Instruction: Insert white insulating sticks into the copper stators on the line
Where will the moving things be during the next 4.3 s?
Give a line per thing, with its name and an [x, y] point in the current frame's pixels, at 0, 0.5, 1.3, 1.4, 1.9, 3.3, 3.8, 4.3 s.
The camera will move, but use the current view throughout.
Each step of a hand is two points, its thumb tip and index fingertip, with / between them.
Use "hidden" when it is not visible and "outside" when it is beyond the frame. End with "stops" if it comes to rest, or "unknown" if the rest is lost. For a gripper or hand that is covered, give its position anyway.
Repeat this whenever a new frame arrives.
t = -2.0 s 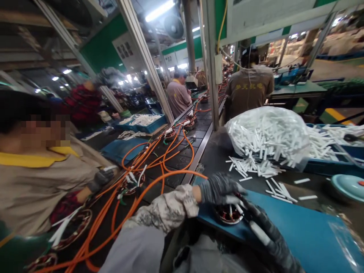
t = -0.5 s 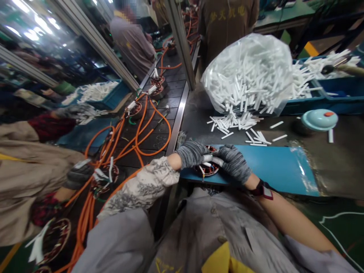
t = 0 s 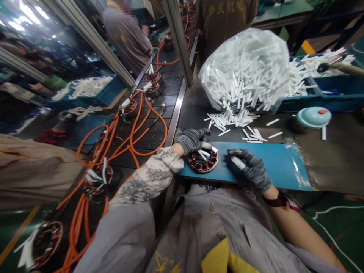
copper-wound stator with orange cable: [203, 158] [205, 159] [207, 162] [209, 163] [203, 152] [200, 147] stops
white insulating stick: hidden hidden hidden hidden hidden hidden [231, 152] [210, 155]
left hand: [210, 149]/[209, 134] [207, 158]/[215, 151] [217, 159]/[215, 152] [222, 161]/[222, 152] [200, 165]/[205, 144] [205, 158]/[207, 150] [207, 159]/[209, 150] [208, 161]/[210, 150]
right hand: [232, 159]/[229, 154] [211, 160]/[207, 156] [216, 156]/[215, 152] [222, 155]/[222, 151] [213, 166]/[209, 162] [243, 133]/[246, 132] [232, 153]/[230, 150] [211, 152]/[210, 162]

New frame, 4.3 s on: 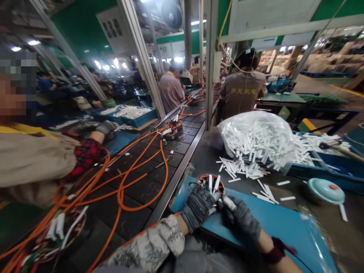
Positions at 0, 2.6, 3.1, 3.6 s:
copper-wound stator with orange cable: hidden [179, 152] [180, 152] [197, 176]
right hand: [222, 197]/[218, 209] [242, 223]/[234, 214] [239, 217]/[235, 212] [237, 213]/[232, 208]

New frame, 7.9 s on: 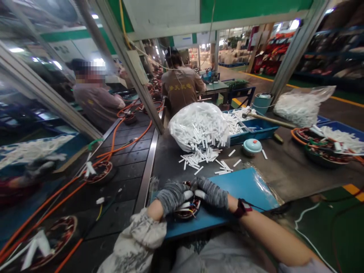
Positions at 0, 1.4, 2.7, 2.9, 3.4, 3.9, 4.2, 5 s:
right hand: [194, 191]/[191, 191] [191, 199]/[187, 197] [203, 203]/[194, 196] [200, 202]/[191, 196] [197, 203]/[188, 197] [194, 205]/[189, 201] [198, 199]/[195, 193] [195, 201]/[197, 215]

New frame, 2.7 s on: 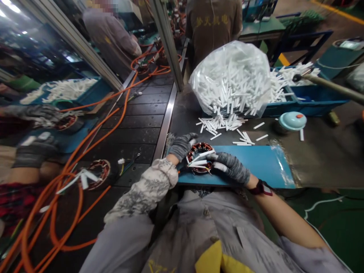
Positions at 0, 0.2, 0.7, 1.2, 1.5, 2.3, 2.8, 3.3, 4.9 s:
white insulating stick: hidden hidden hidden hidden hidden hidden hidden [222, 160] [212, 162]
left hand: [194, 140]/[196, 135] [199, 150]/[201, 147] [203, 163]/[208, 155] [203, 162]/[205, 145] [211, 162]/[215, 153] [201, 169]/[204, 149] [196, 163]/[200, 160] [197, 163]/[201, 159] [202, 169]/[206, 161]
right hand: [215, 166]/[207, 158] [212, 165]/[204, 157] [209, 165]/[201, 158] [205, 166]/[201, 161] [210, 162]/[208, 156] [207, 162]/[206, 173] [232, 142]/[233, 142] [220, 162]/[219, 159] [217, 161]/[214, 165]

